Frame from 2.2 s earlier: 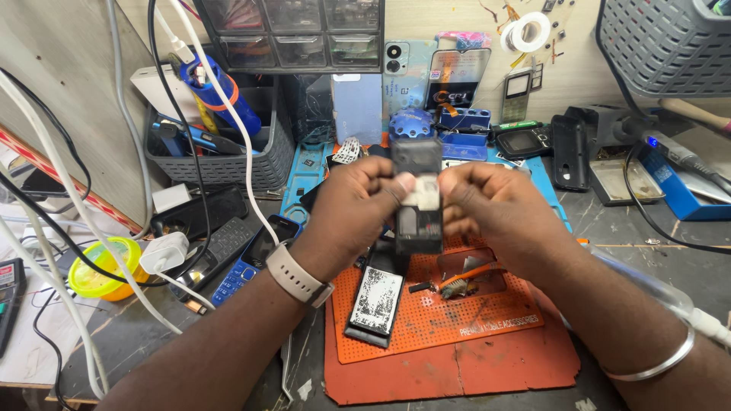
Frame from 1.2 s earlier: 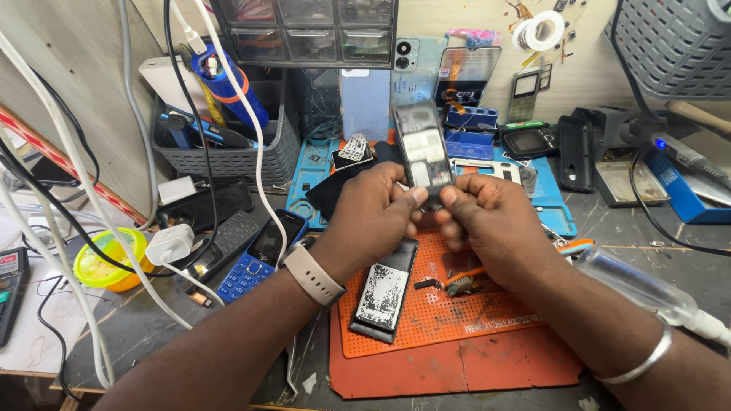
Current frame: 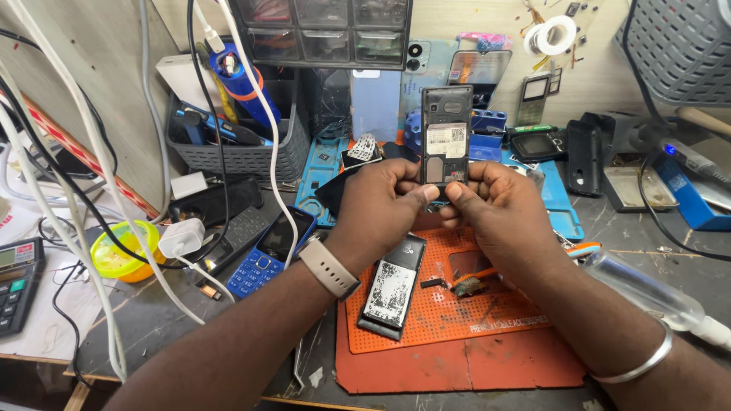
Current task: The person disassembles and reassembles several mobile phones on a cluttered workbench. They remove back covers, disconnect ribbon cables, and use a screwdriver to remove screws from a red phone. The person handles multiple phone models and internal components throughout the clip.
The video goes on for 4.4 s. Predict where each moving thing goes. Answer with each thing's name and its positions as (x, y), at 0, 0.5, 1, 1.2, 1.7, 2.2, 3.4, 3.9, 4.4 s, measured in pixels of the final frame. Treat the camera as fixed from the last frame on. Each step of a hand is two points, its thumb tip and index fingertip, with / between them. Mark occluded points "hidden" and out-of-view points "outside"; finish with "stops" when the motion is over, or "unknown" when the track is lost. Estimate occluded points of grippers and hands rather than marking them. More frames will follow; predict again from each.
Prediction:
black keypad phone: (445, 139) (471, 161) (485, 156) (470, 154) (434, 186) (439, 187) (448, 186) stops
left hand: (433, 193)/(431, 178) (434, 203)/(434, 188) (439, 188)/(437, 168) (420, 171)/(418, 155) (431, 172)/(434, 154) (432, 170)/(435, 156) (437, 178)/(440, 157) (435, 170)/(434, 157) (428, 173)/(431, 157)
right hand: (452, 188)/(443, 179) (450, 179)/(453, 170) (458, 164)/(466, 155) (481, 158)/(486, 146) (445, 179)/(449, 175) (455, 183)/(446, 171) (466, 175)/(462, 152) (461, 174)/(463, 162) (461, 174)/(458, 155)

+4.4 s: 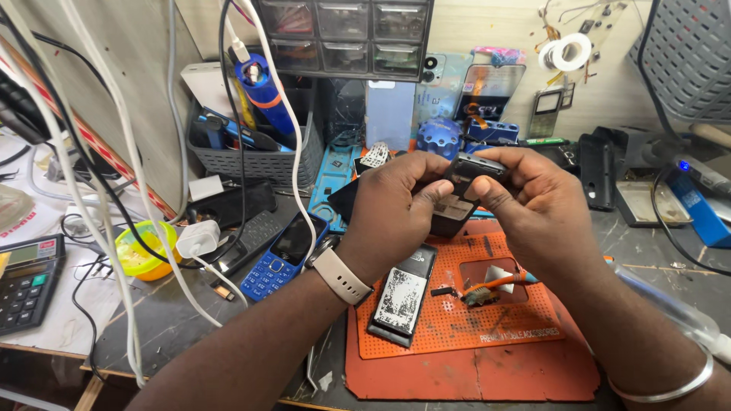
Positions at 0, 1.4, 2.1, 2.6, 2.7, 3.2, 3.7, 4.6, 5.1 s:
black keypad phone: (461, 194) (470, 175) (407, 157) (402, 161) (404, 167) (425, 175) (455, 198) (404, 175) (442, 234)
worn white-label phone battery: (401, 300) (401, 300) (401, 298) (472, 218) (479, 210) (445, 185) (454, 188) (403, 168) hidden
black rectangular phone back cover: (403, 293) (403, 293) (403, 293) (403, 293) (403, 293) (403, 293) (403, 293) (401, 289) (447, 251)
left hand: (446, 184)/(448, 168) (451, 184)/(443, 177) (404, 162)/(400, 150) (404, 169)/(396, 153) (403, 173)/(396, 152) (411, 153)/(419, 162) (457, 196)/(448, 174) (404, 158)/(409, 160) (465, 239)/(475, 224)
right hand: (478, 186)/(476, 167) (469, 185)/(479, 175) (396, 339)/(405, 269) (488, 196)/(463, 189) (494, 187)/(467, 182) (462, 212)/(467, 178) (457, 220)/(466, 194) (442, 288)/(440, 282) (462, 216)/(474, 192)

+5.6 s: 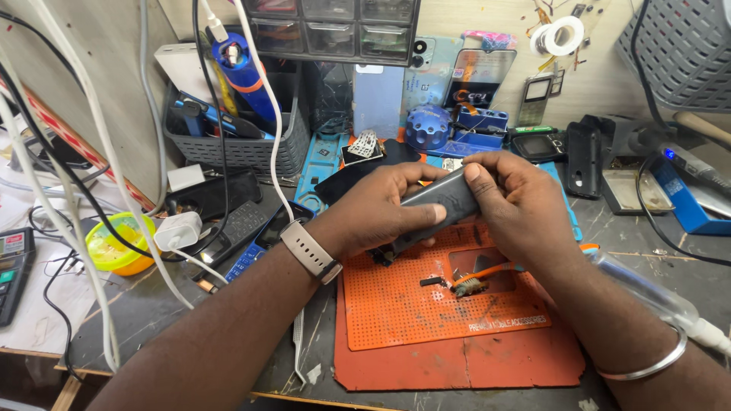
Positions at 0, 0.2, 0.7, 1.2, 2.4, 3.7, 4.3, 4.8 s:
black keypad phone: (434, 205) (437, 210) (464, 169) (697, 312) outside stops
black rectangular phone back cover: (436, 210) (440, 214) (477, 173) outside hidden hidden hidden hidden
left hand: (436, 217)/(448, 187) (447, 189)/(451, 189) (439, 170)/(445, 178) (428, 152)/(437, 168) (440, 180)/(435, 187) (455, 201)/(441, 201) stops
right hand: (469, 172)/(462, 170) (477, 170)/(471, 169) (526, 138)/(514, 135) outside outside outside outside outside

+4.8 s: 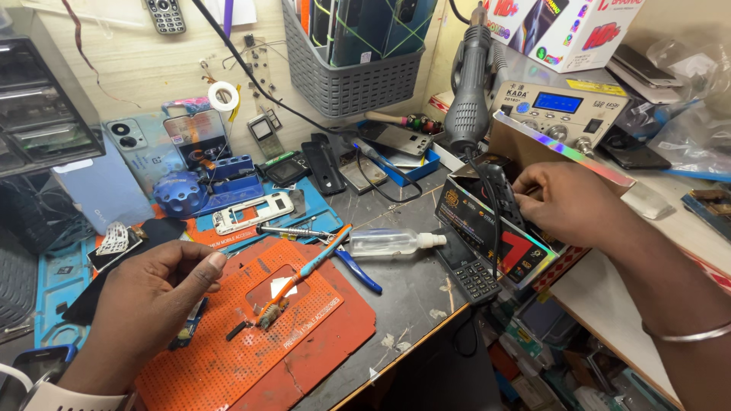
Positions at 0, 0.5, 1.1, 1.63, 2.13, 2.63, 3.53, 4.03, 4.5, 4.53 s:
black box with holographic lid: (521, 211) (488, 221) (488, 221) (488, 221) (488, 221) (488, 221) (488, 221) hidden hidden hidden
red keypad phone: (509, 200) (539, 185) (182, 249) (145, 251) (144, 235) (102, 257) outside (172, 239) (170, 245) (171, 246)
black back cover with round hole: hidden hidden (174, 249) (138, 251) hidden hidden hidden hidden hidden hidden
black phone front housing with keypad: hidden hidden hidden (140, 256) (142, 236) (97, 259) outside (170, 240) (167, 247) (169, 247)
left hand: (222, 258)/(216, 261) (225, 251)/(219, 255) (186, 245)/(203, 251) (138, 248)/(94, 209) (144, 252)/(99, 222) (202, 264)/(179, 248) (58, 351)/outside (207, 265)/(115, 195) (208, 267)/(120, 209) (208, 269)/(122, 210)
right hand: (516, 203)/(511, 194) (541, 189)/(562, 167) (217, 275)/(214, 242) (203, 264)/(182, 255) (190, 287)/(175, 265) unknown

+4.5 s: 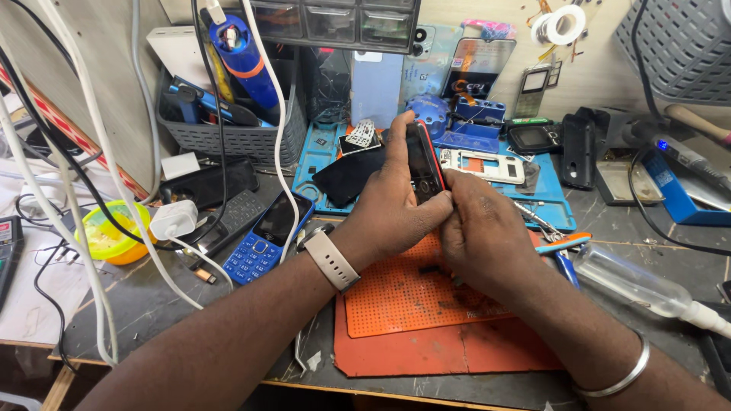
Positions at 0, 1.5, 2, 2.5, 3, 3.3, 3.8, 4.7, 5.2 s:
red keypad phone: (425, 166) (421, 167) (427, 170) (420, 164) (429, 170) (431, 165) (423, 164) (418, 165) (440, 169)
black back cover with round hole: hidden (442, 167) (463, 171) (501, 203) (458, 235) (448, 248) stops
black phone front housing with keypad: (423, 166) (415, 169) (419, 171) hidden hidden hidden (417, 166) (414, 167) (437, 170)
left hand: (442, 202)/(400, 115) (427, 167)/(414, 123) (426, 161)/(431, 131) (398, 132)/(449, 149) (404, 139)/(458, 163) (409, 138)/(452, 143) (428, 159)/(402, 118) (432, 161)/(393, 121) (457, 213)/(412, 113)
right hand: (449, 207)/(435, 180) (447, 204)/(447, 165) (464, 202)/(461, 173) (528, 167)/(508, 158) (479, 191)/(472, 183) (473, 187)/(472, 173) (451, 200)/(437, 187) (450, 198)/(435, 195) (464, 185)/(460, 204)

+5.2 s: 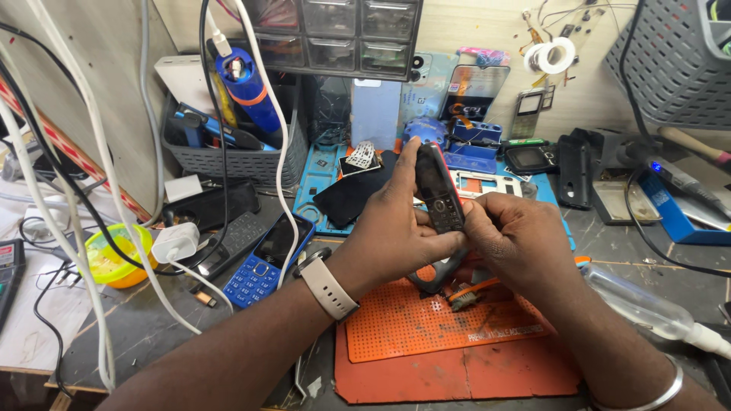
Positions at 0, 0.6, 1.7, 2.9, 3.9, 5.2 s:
red keypad phone: (440, 191) (459, 215) (466, 201) (461, 193) (459, 204) (450, 186)
black phone front housing with keypad: (437, 192) (454, 216) (458, 207) (432, 273) stops
small phone LCD screen: hidden hidden hidden (464, 171) (465, 185) (456, 206)
left hand: (457, 235)/(413, 137) (486, 272)/(446, 154) (470, 257)/(452, 142) (450, 220)/(445, 192) (448, 217)/(443, 204) (434, 206)/(434, 186)
right hand: (465, 206)/(460, 225) (479, 191)/(475, 183) (474, 221)/(467, 160) (475, 217)/(465, 171) (477, 206)/(490, 172) (491, 214)/(471, 213)

